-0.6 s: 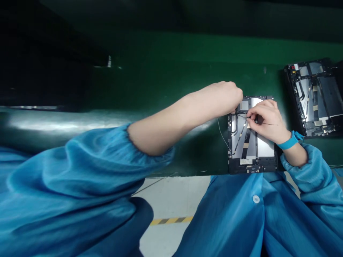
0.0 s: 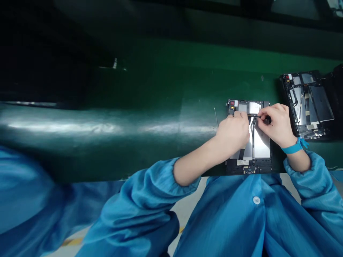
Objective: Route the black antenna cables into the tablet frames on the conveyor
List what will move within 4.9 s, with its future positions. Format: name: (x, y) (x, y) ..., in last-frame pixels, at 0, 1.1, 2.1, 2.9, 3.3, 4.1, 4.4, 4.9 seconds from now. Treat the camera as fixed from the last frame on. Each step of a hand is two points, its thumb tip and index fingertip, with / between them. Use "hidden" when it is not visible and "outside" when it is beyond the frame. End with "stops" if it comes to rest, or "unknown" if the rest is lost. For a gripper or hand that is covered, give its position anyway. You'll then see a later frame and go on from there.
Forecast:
thin black antenna cable: (256, 116) (266, 115) (264, 113) hidden hidden hidden hidden hidden
left hand: (242, 130)/(242, 122) (258, 115)/(259, 117) (260, 111)/(259, 114) (215, 141)/(217, 145) (220, 137)/(216, 115) (229, 143)/(223, 129) (229, 140)/(223, 128) (230, 138)/(224, 130)
right hand: (261, 119)/(257, 118) (269, 117)/(273, 116) (263, 116)/(270, 110) (240, 131)/(238, 127) (239, 142)/(237, 146) (234, 128)/(230, 136) (233, 127)/(230, 134) (235, 126)/(230, 133)

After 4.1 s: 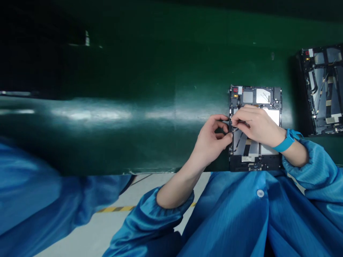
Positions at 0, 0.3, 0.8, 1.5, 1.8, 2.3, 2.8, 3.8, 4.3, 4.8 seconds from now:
open black tablet frame: (256, 128) (256, 128) (256, 128) (256, 128) (256, 128) (256, 128) (256, 128) (242, 126) (124, 94) (121, 94)
left hand: (233, 136)/(226, 121) (233, 134)/(226, 120) (234, 132)/(226, 122) (232, 129)/(226, 122) (232, 123)/(227, 117) (232, 121)/(225, 109) (234, 109)/(224, 98) (221, 119)/(221, 104) (204, 89)/(198, 77) (317, 93)/(304, 92)
right hand: (238, 121)/(234, 129) (238, 119)/(234, 127) (239, 118)/(234, 126) (238, 111)/(233, 118) (238, 110)/(231, 114) (238, 103)/(234, 103) (241, 102)/(235, 97) (250, 130)/(262, 105) (304, 129)/(307, 123) (317, 141)/(324, 137)

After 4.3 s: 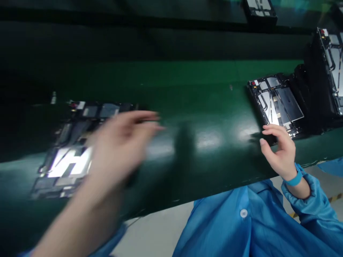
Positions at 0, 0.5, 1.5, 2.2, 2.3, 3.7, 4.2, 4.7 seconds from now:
open black tablet frame: (277, 106) (275, 104) (221, 151) stops
thin black antenna cable: hidden hidden hidden (213, 140) (213, 141) (220, 127) (224, 130) (234, 126)
left hand: (169, 126)/(163, 118) (271, 109)/(262, 110) (205, 163)/(206, 167) (193, 140)/(194, 134) (195, 140)/(194, 134) (195, 133)/(197, 137) (206, 147)/(212, 141) (228, 127)/(228, 129)
right hand: (263, 141)/(262, 136) (275, 149)/(276, 144) (207, 113)/(211, 115) (216, 141)/(214, 147) (216, 141)/(215, 147) (231, 125)/(227, 124) (234, 131)/(229, 131) (239, 126)/(240, 123)

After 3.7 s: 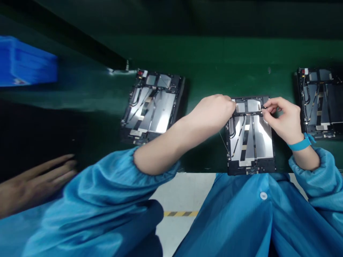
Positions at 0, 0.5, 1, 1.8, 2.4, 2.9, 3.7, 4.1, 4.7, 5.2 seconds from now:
thin black antenna cable: (252, 112) (255, 116) (264, 114) (265, 108) (263, 110) (263, 110) hidden hidden hidden hidden
left hand: (228, 113)/(228, 118) (236, 128)/(241, 124) (258, 113)/(258, 116) (262, 109)/(262, 113) (258, 110)/(259, 112) (259, 110)/(260, 112) (214, 142)/(216, 145) (219, 144)/(216, 124) (230, 146)/(224, 130) (230, 140)/(223, 130)
right hand: (264, 112)/(260, 110) (265, 119)/(260, 117) (270, 114)/(272, 112) (266, 107)/(271, 105) (263, 113)/(268, 109) (262, 114)/(269, 109) (246, 126)/(244, 120) (235, 146)/(234, 152) (230, 129)/(228, 137) (231, 128)/(228, 135)

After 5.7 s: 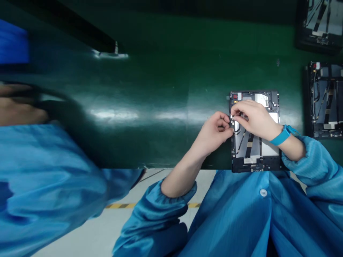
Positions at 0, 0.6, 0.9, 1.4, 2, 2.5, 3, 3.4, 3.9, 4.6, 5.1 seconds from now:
open black tablet frame: (256, 131) (256, 131) (256, 131) (256, 131) (254, 134) (141, 100) stops
open black tablet frame: (322, 19) (322, 19) (322, 19) (322, 19) (322, 19) (322, 19) outside outside outside (260, 109) (261, 125)
left hand: (234, 131)/(228, 124) (232, 128)/(227, 121) (232, 126)/(225, 117) (237, 113)/(225, 108) (236, 117)/(232, 107) (133, 72)/(118, 63) (258, 26)/(253, 26) (266, 29)/(257, 26) outside/(255, 9) (241, 131)/(234, 131) (243, 131)/(241, 132)
right hand: (237, 116)/(233, 119) (237, 115)/(232, 119) (238, 111)/(234, 114) (241, 106)/(236, 107) (264, 116)/(277, 93) (256, 121)/(251, 103) (256, 120)/(250, 108) (252, 119)/(247, 112) (247, 117)/(244, 110) (292, 111)/(290, 107) (256, 81)/(261, 88)

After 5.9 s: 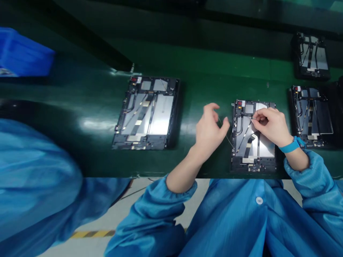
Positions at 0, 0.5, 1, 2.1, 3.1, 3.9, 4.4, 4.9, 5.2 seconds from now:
thin black antenna cable: (252, 118) (251, 122) (251, 121) (259, 114) (265, 118) (270, 117) (273, 113) stops
left hand: (225, 120)/(220, 112) (236, 120)/(233, 116) (234, 119)/(232, 116) (250, 121)/(243, 121) (245, 123)/(243, 126) (265, 116)/(264, 118) (271, 116)/(272, 117) (266, 111)/(267, 114) (267, 111)/(267, 114)
right hand: (255, 120)/(252, 120) (254, 122)/(251, 125) (254, 123)/(251, 125) (267, 115)/(261, 114) (271, 119)/(274, 119) (273, 118)/(277, 119) (274, 112)/(281, 112) (270, 116)/(275, 110) (270, 117)/(276, 110)

